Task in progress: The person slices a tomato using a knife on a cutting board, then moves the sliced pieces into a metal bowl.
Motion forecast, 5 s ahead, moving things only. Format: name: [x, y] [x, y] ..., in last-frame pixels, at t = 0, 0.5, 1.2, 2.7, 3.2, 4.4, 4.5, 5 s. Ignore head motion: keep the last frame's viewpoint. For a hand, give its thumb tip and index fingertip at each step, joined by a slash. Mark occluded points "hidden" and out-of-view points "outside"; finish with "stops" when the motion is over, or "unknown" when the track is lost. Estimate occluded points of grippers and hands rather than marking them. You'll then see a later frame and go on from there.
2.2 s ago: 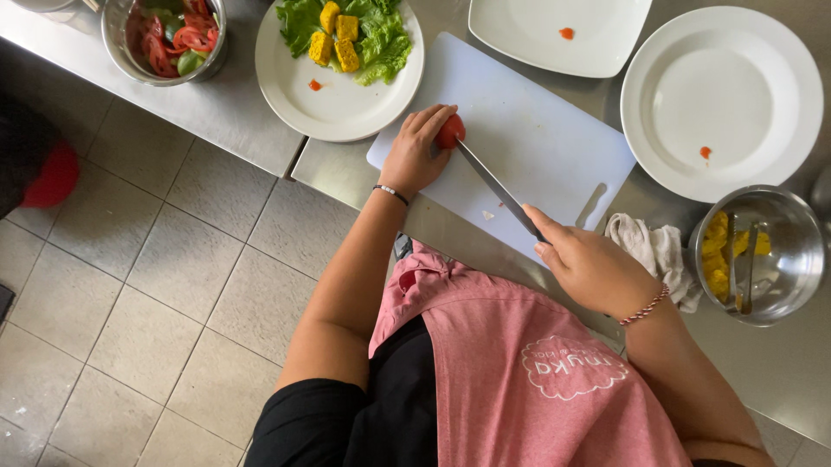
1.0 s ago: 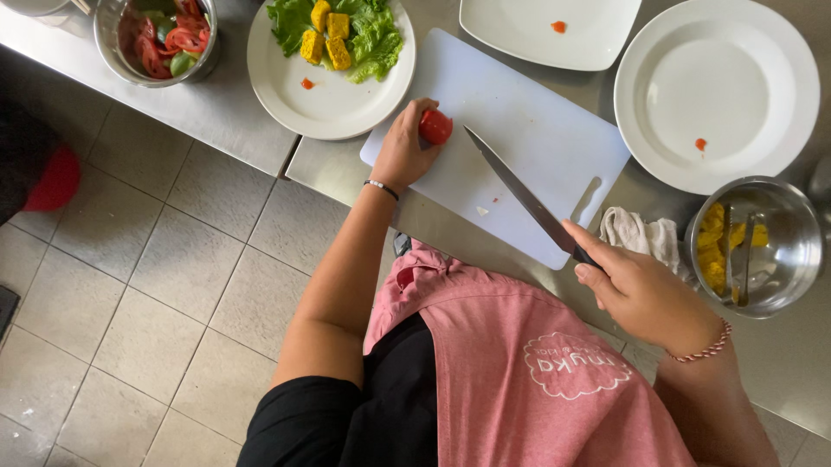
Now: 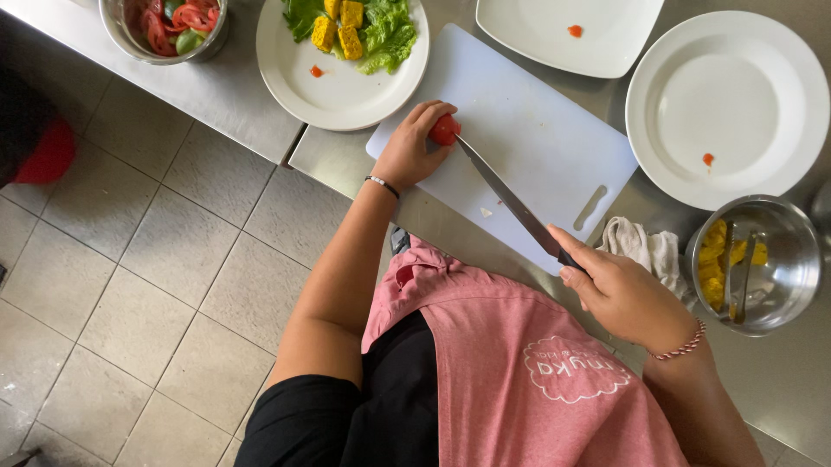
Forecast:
large knife with black handle: [519, 211] [517, 210] [513, 209] [502, 206] stops
right hand: [563, 274]/[550, 223] [565, 273]/[553, 223] [562, 269]/[552, 220] [545, 260]/[536, 212] [542, 260]/[534, 213] [535, 252]/[525, 205] stops

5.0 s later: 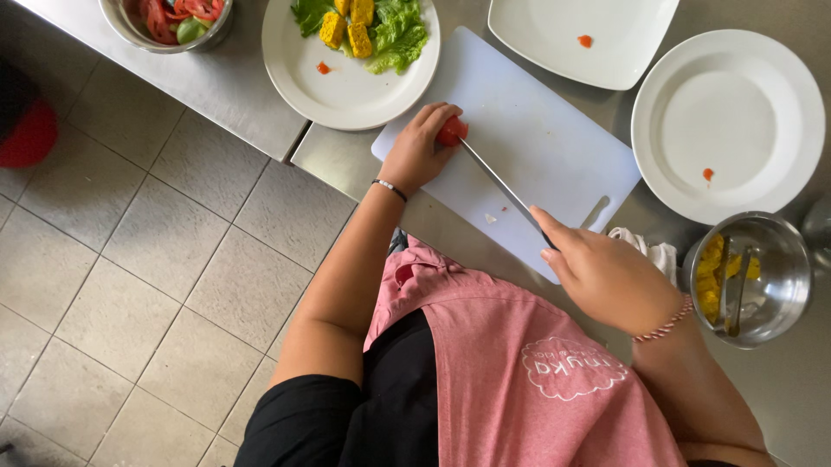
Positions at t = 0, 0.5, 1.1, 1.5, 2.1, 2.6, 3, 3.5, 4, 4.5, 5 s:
large knife with black handle: [518, 204] [557, 167] [555, 117] stops
red tomato: [452, 131] [445, 121] [460, 136] [466, 142] [467, 144] stops
left hand: [455, 149]/[458, 112] [438, 115]/[447, 102] [457, 147]/[464, 118] [461, 151]/[475, 127] [460, 150]/[477, 127] [463, 151]/[482, 128] [464, 153]/[489, 127] [462, 154]/[492, 125] [462, 156]/[491, 126] [457, 154]/[492, 125] [456, 155]/[493, 128]
right hand: [545, 254]/[537, 205] [565, 231]/[566, 190] [506, 173]/[513, 144] [473, 150]/[481, 126] [476, 154]/[484, 135] [483, 151]/[487, 139] [494, 162]/[498, 154] [496, 165]/[495, 152] [497, 151]/[491, 137] [490, 159]/[491, 141] [494, 160]/[490, 138]

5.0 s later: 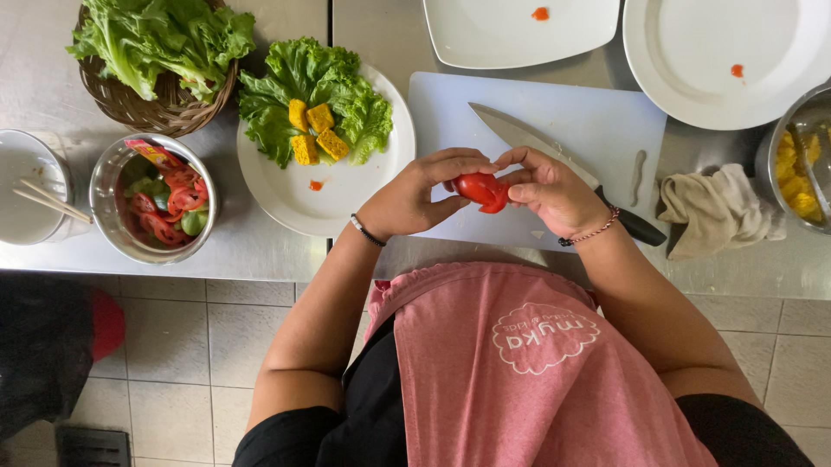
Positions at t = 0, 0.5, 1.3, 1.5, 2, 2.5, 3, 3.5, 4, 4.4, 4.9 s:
red tomato: [479, 188] [477, 186] [475, 177] [475, 175] [462, 173] [464, 176] [466, 181] [468, 184] [474, 188] [483, 196] [479, 196]
small jagged tomato piece: hidden hidden hidden hidden [489, 180] [499, 177] [508, 179] [508, 181] [514, 192] [519, 209] [518, 201]
left hand: [465, 206]/[493, 167] [466, 202]/[489, 163] [466, 182]/[477, 151] [467, 164]/[474, 153] [452, 138]/[458, 184] [454, 141]/[462, 188] [459, 149]/[471, 186] [461, 155]/[476, 179] [468, 187]/[483, 166] [471, 217]/[482, 174] [473, 202]/[478, 172]
right hand: [508, 189]/[493, 163] [506, 196]/[488, 165] [486, 213]/[481, 154] [483, 198]/[484, 153] [495, 178]/[480, 172] [479, 175]/[476, 176] [483, 176]/[482, 178] [481, 185]/[483, 172] [492, 194]/[496, 171] [506, 201]/[506, 184] [507, 195]/[494, 180]

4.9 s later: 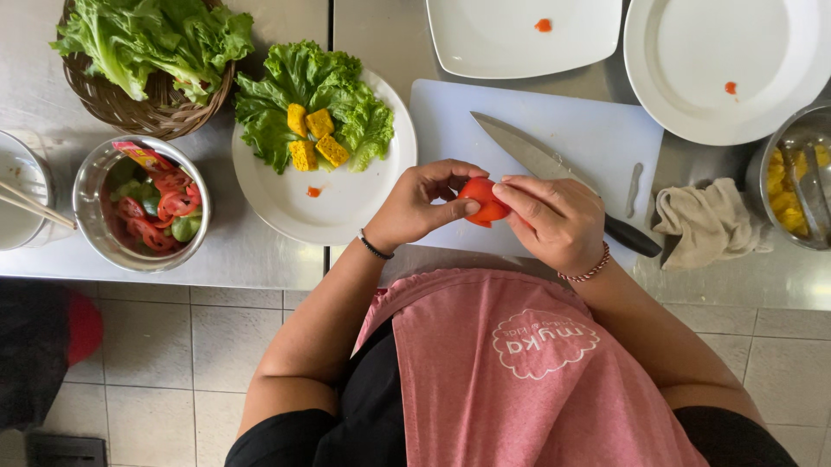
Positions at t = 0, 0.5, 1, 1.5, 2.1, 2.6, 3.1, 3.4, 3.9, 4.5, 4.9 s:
large knife with black handle: [562, 173] [562, 173] [562, 173] [562, 173] [562, 173] [562, 173] [562, 173] [562, 173] [566, 178] [546, 171] [494, 182]
red tomato: [483, 201] [481, 189] [478, 188] [470, 183] [466, 171] [457, 168] [464, 175] [462, 173] [454, 167] stops
small jagged tomato piece: [524, 207] [523, 198] [524, 195] [521, 199] [512, 201] [512, 197] stops
left hand: [476, 206]/[482, 176] [474, 200]/[475, 166] [479, 194]/[471, 169] [477, 191]/[464, 167] [456, 167]/[464, 149] [462, 188]/[450, 152] [464, 204]/[459, 154] [461, 202]/[456, 152] [471, 189]/[451, 149] [468, 189]/[455, 148] [475, 187]/[445, 146]
right hand: [511, 200]/[500, 185] [504, 198]/[513, 180] [507, 198]/[507, 193] [533, 193]/[504, 178] [510, 197]/[495, 190] [509, 189]/[502, 168] [588, 189]/[588, 164] [590, 201]/[599, 172] [598, 213]/[611, 195] [577, 231]/[572, 227] [533, 246]/[527, 240]

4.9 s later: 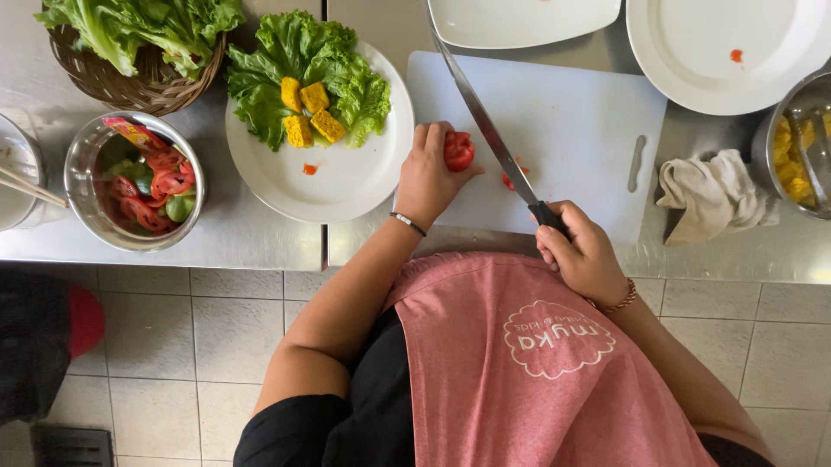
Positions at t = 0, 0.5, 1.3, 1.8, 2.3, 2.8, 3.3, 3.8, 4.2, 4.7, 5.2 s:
large knife with black handle: [505, 158] [485, 177] [488, 177] [485, 170] [479, 165] [480, 167] [494, 164] [489, 166] [492, 163] [569, 124] [580, 129]
red tomato: [457, 150] [456, 148] [458, 151] [461, 154] [462, 157] [464, 160] [464, 159] [466, 165] [469, 166] [460, 157] [462, 160]
left hand: [480, 171]/[450, 130] [476, 162]/[455, 129] [481, 173]/[461, 136] [477, 175]/[465, 140] [478, 181]/[470, 147] [479, 189]/[470, 148] [481, 184]/[471, 144] [483, 194]/[478, 147] [485, 196]/[478, 158] [480, 183]/[466, 137] [484, 186]/[465, 140]
right hand: [542, 228]/[535, 222] [521, 237]/[525, 229] [520, 236]/[527, 220] [515, 230]/[523, 213] [512, 222]/[519, 204] [517, 224]/[521, 212] [534, 224]/[531, 214] [532, 220]/[523, 214] [532, 215]/[520, 215] [584, 183]/[600, 167] [586, 180]/[609, 161]

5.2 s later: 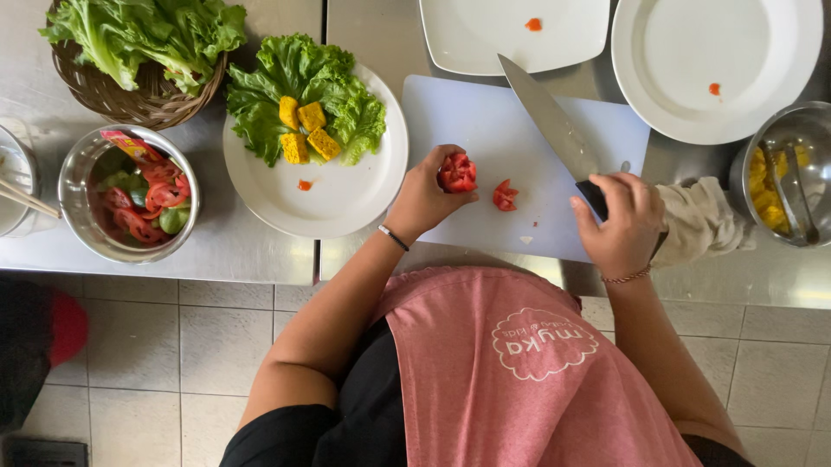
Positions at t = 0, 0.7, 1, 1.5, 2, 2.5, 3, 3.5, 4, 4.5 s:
large knife with black handle: [569, 148] [579, 144] [579, 144] [579, 144] [579, 144] [579, 144] [579, 144] [518, 106] [590, 107] [588, 104]
red tomato: [456, 173] [462, 176] [454, 180] [434, 212] [347, 248] [234, 237] [228, 219] [375, 177] [468, 143] [473, 148]
small jagged tomato piece: [505, 196] [505, 196] [513, 178] [507, 181] [484, 190] [170, 180] [78, 208] stops
left hand: [476, 198]/[459, 154] [483, 198]/[465, 156] [476, 211]/[466, 159] [458, 236]/[433, 193] [371, 262]/[344, 230] [257, 249]/[227, 221] [259, 235]/[212, 197] [400, 198]/[366, 160] [481, 168]/[457, 114] [496, 169]/[457, 138]
right hand: [574, 197]/[595, 180] [483, 198]/[487, 191] [525, 176]/[528, 168] [502, 195]/[494, 177] [485, 198]/[475, 175] [213, 174]/[185, 150] [254, 166]/[230, 129] [532, 154]/[543, 122] [602, 183]/[632, 139] [607, 168]/[620, 145]

